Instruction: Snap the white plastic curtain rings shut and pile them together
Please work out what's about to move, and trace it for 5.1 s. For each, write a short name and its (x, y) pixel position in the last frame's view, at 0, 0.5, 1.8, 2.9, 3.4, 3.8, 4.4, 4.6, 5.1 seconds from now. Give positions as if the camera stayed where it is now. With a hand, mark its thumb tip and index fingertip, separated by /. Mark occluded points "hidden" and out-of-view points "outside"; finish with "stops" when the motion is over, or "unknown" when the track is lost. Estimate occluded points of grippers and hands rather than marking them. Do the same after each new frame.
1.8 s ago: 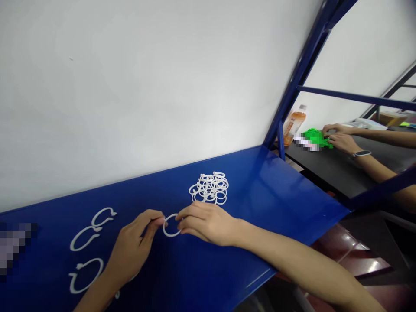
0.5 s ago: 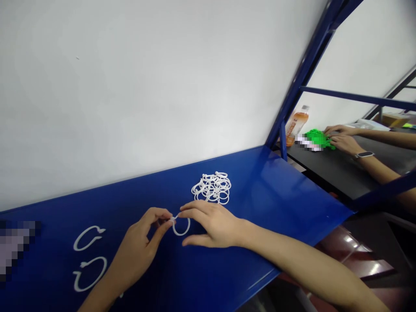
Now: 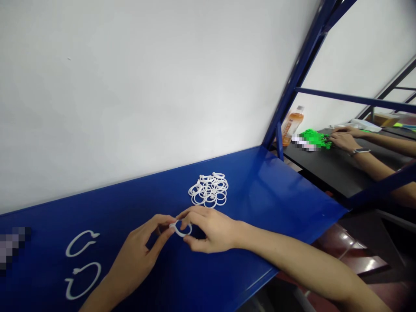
white plastic curtain ring: (183, 228) (184, 238) (197, 179) (189, 181) stops
white plastic curtain ring: (130, 270) (130, 270) (130, 270) (168, 229) (176, 218) (180, 230) (176, 225) (177, 241) (176, 233)
left hand: (174, 227)/(174, 223) (174, 232)/(178, 234) (130, 256)/(141, 235) (165, 218)/(163, 225) (165, 222)/(167, 213) (171, 225)/(173, 223) (168, 225)/(167, 227) (172, 228)/(170, 234) (173, 228)/(171, 217)
right hand: (185, 243)/(180, 232) (185, 231)/(182, 231) (197, 182)/(197, 184) (174, 239)/(171, 231) (181, 224)/(174, 219) (179, 221)/(171, 228) (179, 225)/(171, 223) (177, 234)/(170, 240) (176, 229)/(172, 226)

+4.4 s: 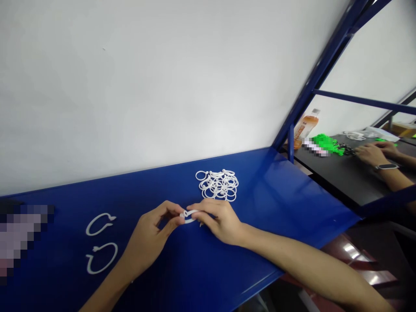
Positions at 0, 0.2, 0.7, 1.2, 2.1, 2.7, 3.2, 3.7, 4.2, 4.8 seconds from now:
white plastic curtain ring: (190, 216) (190, 230) (190, 223) (187, 217) (209, 173) stops
white plastic curtain ring: (125, 266) (125, 266) (125, 266) (125, 266) (146, 250) (179, 220) (184, 220) (187, 221) (192, 223) (194, 232)
left hand: (183, 214)/(181, 217) (187, 217)/(184, 223) (188, 217)/(185, 208) (190, 223)/(185, 221) (151, 233)/(145, 236) (171, 215)/(167, 220) (189, 227)/(186, 212) (181, 217)/(191, 208) (190, 219)/(191, 208) (187, 221)/(187, 224)
right hand: (195, 215)/(186, 212) (192, 223)/(185, 229) (191, 219)/(186, 216) (195, 220)/(190, 219) (215, 171)/(212, 172) (189, 227)/(186, 207) (192, 218)/(190, 213) (189, 225)/(189, 210) (196, 217)/(193, 216) (190, 223)/(190, 225)

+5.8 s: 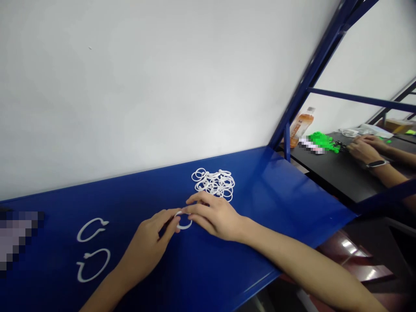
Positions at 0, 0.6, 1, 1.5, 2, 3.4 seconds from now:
white plastic curtain ring: (183, 219) (211, 169) (206, 168) stops
white plastic curtain ring: (92, 230) (126, 218) (144, 211) (155, 208) (185, 216) (189, 231)
left hand: (180, 217)/(185, 213) (117, 203)/(98, 212) (140, 211)/(152, 201) (154, 217)/(167, 207) (181, 224)/(185, 218) (182, 222)/(178, 227)
right hand: (191, 218)/(184, 211) (218, 168)/(217, 168) (218, 168)/(217, 169) (213, 173)/(212, 174) (188, 218)/(183, 212) (186, 226)/(183, 228)

